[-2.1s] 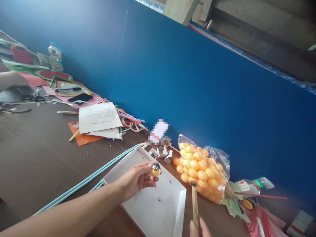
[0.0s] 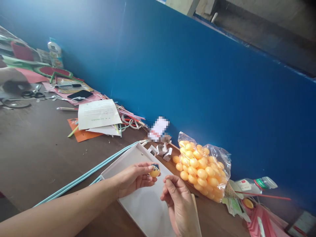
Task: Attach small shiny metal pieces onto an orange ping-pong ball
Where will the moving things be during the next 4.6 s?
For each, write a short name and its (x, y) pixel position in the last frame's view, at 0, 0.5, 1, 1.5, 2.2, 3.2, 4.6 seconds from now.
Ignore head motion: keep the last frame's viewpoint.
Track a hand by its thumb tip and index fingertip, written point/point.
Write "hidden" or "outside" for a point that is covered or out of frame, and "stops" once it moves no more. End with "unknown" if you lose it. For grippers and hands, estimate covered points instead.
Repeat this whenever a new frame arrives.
small shiny metal tack: (165, 180) (160, 174) (160, 175) (161, 175) (162, 175) (157, 171) (158, 175)
right hand: (169, 180)/(166, 179) (164, 177)/(162, 176) (165, 178)/(163, 178) (165, 178)/(165, 179) (166, 177)/(166, 176) (163, 179)/(165, 172) (161, 179)/(161, 178)

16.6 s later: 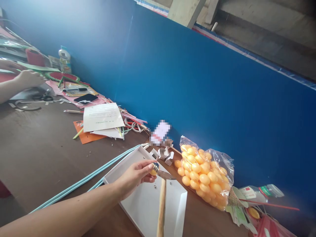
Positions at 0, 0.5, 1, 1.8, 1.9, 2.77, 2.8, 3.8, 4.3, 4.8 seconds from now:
orange ping-pong ball with metal studs: (154, 169) (155, 170) (155, 170) (154, 169) (155, 169) (156, 171) (156, 171) (158, 174) stops
small shiny metal tack: (155, 186) (155, 186) (155, 186) hidden hidden (159, 181) stops
left hand: (154, 164)/(159, 162) (154, 166)/(157, 164) (155, 167)/(157, 166) (153, 163)/(158, 165) (153, 163)/(158, 164) (155, 168)/(161, 166) (156, 168)/(161, 165) (160, 172)/(163, 169) stops

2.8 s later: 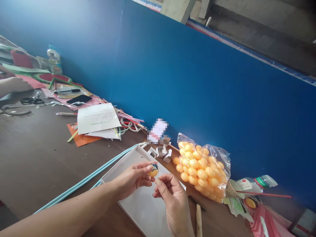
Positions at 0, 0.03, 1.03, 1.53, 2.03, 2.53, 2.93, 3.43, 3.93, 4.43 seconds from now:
left hand: (152, 166)/(158, 164) (153, 167)/(158, 164) (157, 171)/(161, 167) stops

